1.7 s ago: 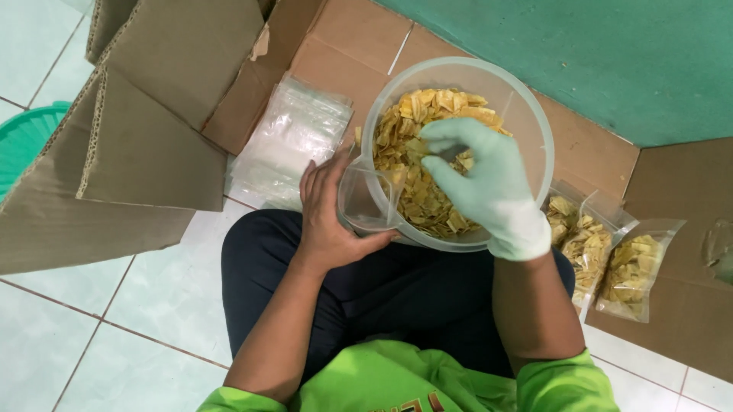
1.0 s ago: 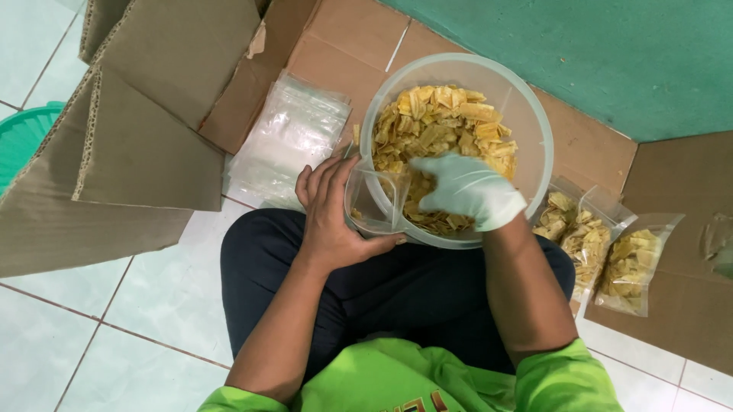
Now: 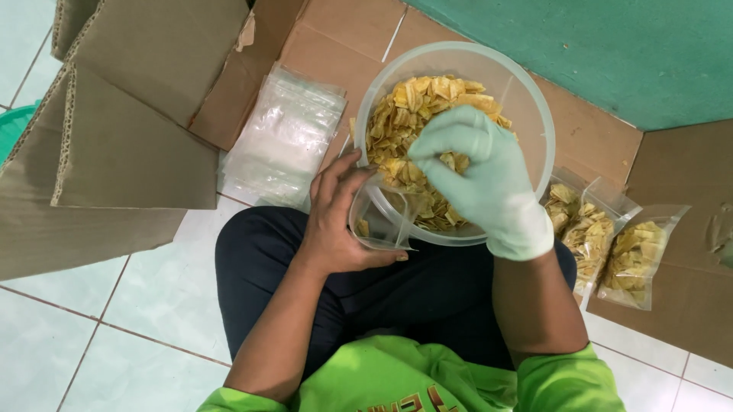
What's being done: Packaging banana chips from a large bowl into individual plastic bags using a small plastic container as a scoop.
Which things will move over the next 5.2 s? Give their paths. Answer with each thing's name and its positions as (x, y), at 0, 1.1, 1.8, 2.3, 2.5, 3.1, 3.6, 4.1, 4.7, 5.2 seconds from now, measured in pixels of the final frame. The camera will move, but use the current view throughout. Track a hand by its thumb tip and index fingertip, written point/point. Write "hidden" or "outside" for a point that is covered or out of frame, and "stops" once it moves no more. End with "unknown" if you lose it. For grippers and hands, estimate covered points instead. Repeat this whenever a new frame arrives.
clear plastic zip bag: (380, 215) (378, 213) (360, 205) (361, 202) (360, 199) (366, 196) (360, 195) (360, 193) (366, 196) (369, 194)
left hand: (410, 257)/(374, 170) (410, 258)/(373, 166) (397, 247)/(347, 158) (397, 233)/(349, 160) (395, 236)/(348, 154) (397, 234)/(345, 153) (393, 230)/(337, 160) (397, 229)/(338, 156) (402, 230)/(340, 154) (400, 234)/(339, 147)
right hand: (418, 162)/(412, 159) (393, 210)/(374, 177) (411, 183)/(401, 180) (389, 187)/(394, 161) (382, 184)/(380, 166) (394, 210)/(382, 188) (398, 192)/(396, 192) (416, 147)/(421, 127) (397, 170)/(382, 159) (377, 216)/(368, 181)

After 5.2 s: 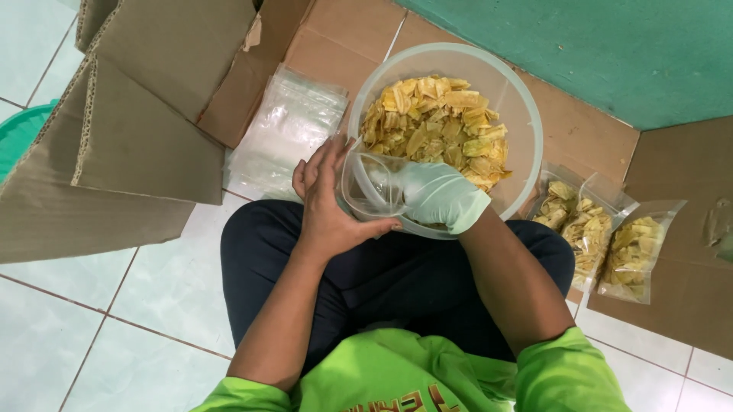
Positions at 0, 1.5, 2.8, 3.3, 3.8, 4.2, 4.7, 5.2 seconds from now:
clear plastic zip bag: (372, 185) (376, 186) (377, 187) (369, 191) (369, 186) (369, 187) (371, 187) (355, 183)
left hand: (403, 224)/(343, 139) (407, 224)/(359, 146) (405, 222)/(357, 146) (406, 222)/(358, 152) (403, 225)/(353, 150) (405, 220)/(355, 147) (404, 223)/(354, 151) (388, 212)/(340, 153)
right hand: (380, 207)/(371, 175) (407, 167)/(399, 154) (418, 202)/(410, 177) (433, 172)/(424, 173) (430, 154)/(413, 143) (401, 163)/(401, 143) (414, 144)/(407, 120) (409, 197)/(399, 174)

